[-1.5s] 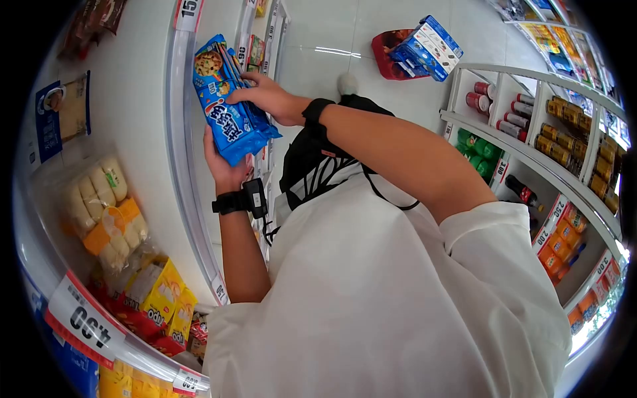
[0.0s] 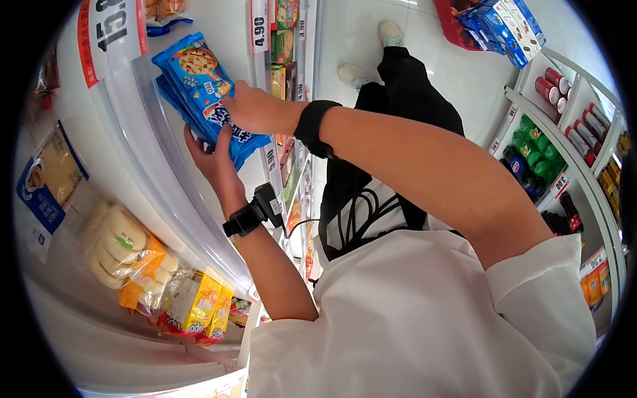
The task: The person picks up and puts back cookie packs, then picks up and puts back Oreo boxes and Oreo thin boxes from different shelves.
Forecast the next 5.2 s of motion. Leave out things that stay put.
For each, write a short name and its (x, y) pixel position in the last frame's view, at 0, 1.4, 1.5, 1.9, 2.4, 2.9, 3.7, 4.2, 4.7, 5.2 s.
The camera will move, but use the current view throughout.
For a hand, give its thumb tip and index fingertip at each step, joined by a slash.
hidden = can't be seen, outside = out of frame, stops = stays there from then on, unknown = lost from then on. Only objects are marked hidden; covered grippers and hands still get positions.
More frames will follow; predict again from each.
bunch of blue cookie packs: (206, 99) (199, 90) (200, 90) (189, 92) (192, 89) (190, 96) (188, 92) (187, 87) (183, 90) (172, 101)
left hand: (227, 122)/(193, 121) (228, 116)/(175, 123) (233, 115)/(178, 120) (220, 115)/(173, 117) (219, 116)/(177, 119) (178, 141)/(163, 146) (209, 112)/(170, 126) (216, 105)/(179, 115) (203, 108)/(174, 119) (171, 154)/(173, 144)
right hand: (219, 104)/(232, 94) (316, 89)/(318, 88) (318, 89)/(319, 88) (334, 89)/(333, 89) (362, 99)/(360, 100) (351, 98)/(349, 98) (358, 99)/(356, 99) (356, 101)/(354, 101) (355, 102)/(352, 103) (355, 105)/(354, 108)

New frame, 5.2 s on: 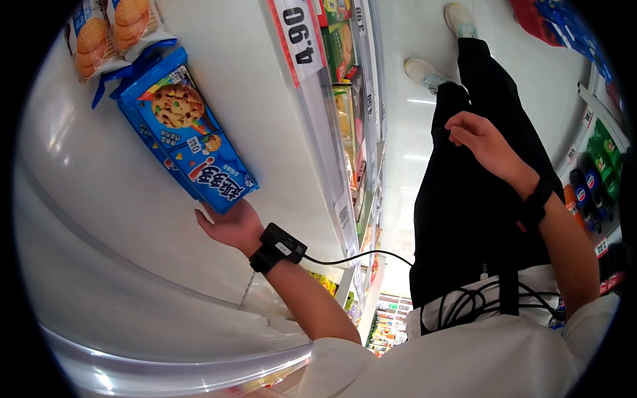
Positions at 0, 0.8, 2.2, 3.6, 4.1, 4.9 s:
left hand: (195, 209)/(197, 189) (217, 182)/(199, 177) (192, 201)/(194, 176) (181, 218)/(185, 173) (207, 224)/(207, 196) (319, 243)/(327, 245)
right hand: (452, 128)/(449, 130) (457, 130)/(453, 131) (455, 128)/(449, 130) (457, 127)/(452, 129) (458, 125)/(453, 127) (469, 140)/(464, 142)

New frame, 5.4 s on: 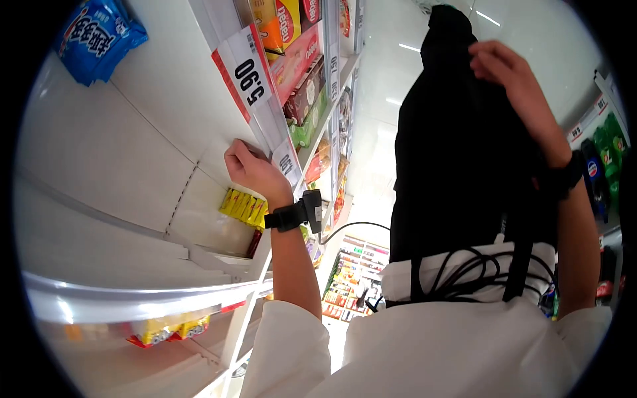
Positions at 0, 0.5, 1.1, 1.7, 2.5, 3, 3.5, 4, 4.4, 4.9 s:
left hand: (236, 138)/(249, 150) (218, 157)/(221, 144) (500, 75)/(489, 48) unknown
right hand: (481, 50)/(468, 50) (561, 115)/(553, 107) unknown

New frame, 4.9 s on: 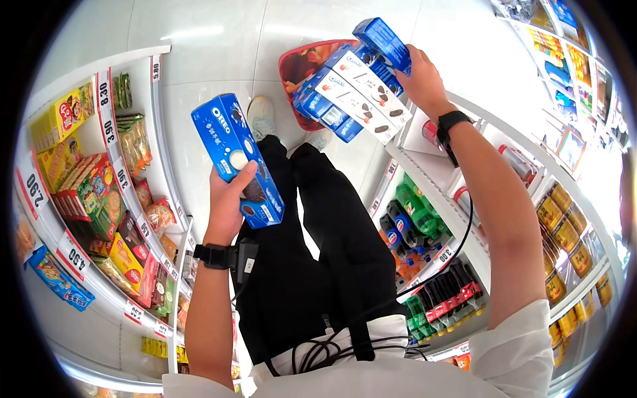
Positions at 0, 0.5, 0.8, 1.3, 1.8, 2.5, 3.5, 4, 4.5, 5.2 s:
blue Oreo box: (238, 161) (131, 339) hidden outside outside outside outside outside outside outside
blue Oreo box: (384, 46) (539, 148) (525, 386) outside outside outside outside outside outside outside
left hand: (252, 162)/(245, 149) (148, 377)/(127, 248) unknown
right hand: (398, 71)/(406, 48) (554, 190)/(564, 148) unknown

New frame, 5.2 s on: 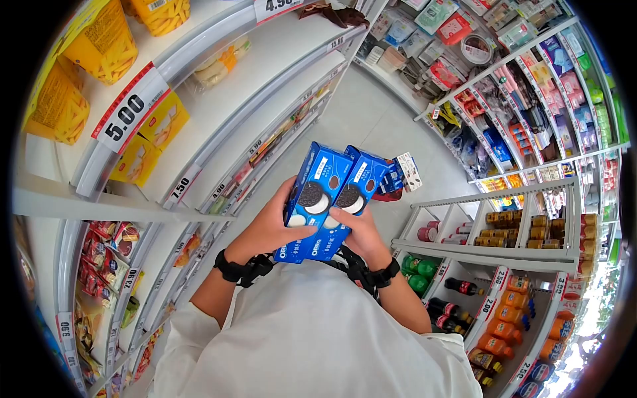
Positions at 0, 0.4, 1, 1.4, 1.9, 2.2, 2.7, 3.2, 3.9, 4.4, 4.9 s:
blue Oreo box: (311, 202) (305, 200) (294, 205) (288, 197) (294, 209) (289, 217) (307, 222) (314, 222) (316, 227) (313, 227) (269, 170)
blue Oreo box: (345, 204) (338, 205) (327, 204) (317, 197) (324, 204) (318, 217) (328, 225) (334, 220) (335, 224) (331, 220) (286, 157)
left hand: (316, 228)/(304, 174) (316, 224)/(297, 168) (314, 223)/(291, 179) (307, 210)/(290, 174) (297, 210)/(295, 188) (297, 223)/(290, 202) (314, 229)/(306, 219) (323, 227)/(311, 217) (327, 230)/(312, 220) (325, 229)/(310, 220) (277, 185)/(257, 167)
right hand: (332, 206)/(335, 181) (324, 204)/(325, 180) (327, 188)/(322, 177) (323, 193)/(318, 184) (323, 208)/(320, 197) (312, 223)/(313, 207) (324, 236)/(322, 226) (331, 233)/(329, 222) (334, 233)/(331, 224) (331, 232)/(329, 223) (338, 218)/(332, 214)

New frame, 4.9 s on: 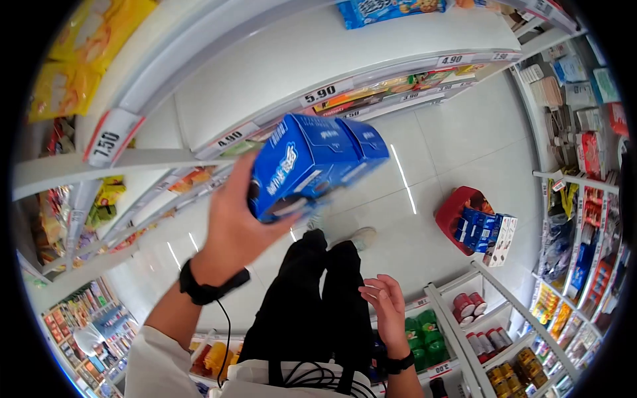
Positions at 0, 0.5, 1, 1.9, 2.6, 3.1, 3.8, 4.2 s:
blue Oreo box: (297, 167) (277, 115) (279, 82) (291, 88) (299, 104) (238, 77) (222, 64) (341, 121)
blue Oreo box: (353, 157) (327, 97) (309, 86) (314, 104) (313, 124) (252, 94) (236, 80) (359, 142)
left hand: (299, 206)/(269, 149) (247, 126)/(266, 83) (209, 105)/(211, 61) (211, 106)/(202, 51) (206, 98)/(201, 55) (182, 83)/(175, 47) (177, 72)/(167, 42) (204, 76)/(184, 55)
right hand: (382, 289)/(379, 273) (363, 313)/(360, 301) (356, 318)/(355, 307) (354, 310)/(353, 300) (369, 307)/(367, 297) (360, 302)/(358, 292) (353, 289)/(351, 280) (376, 303)/(377, 293)

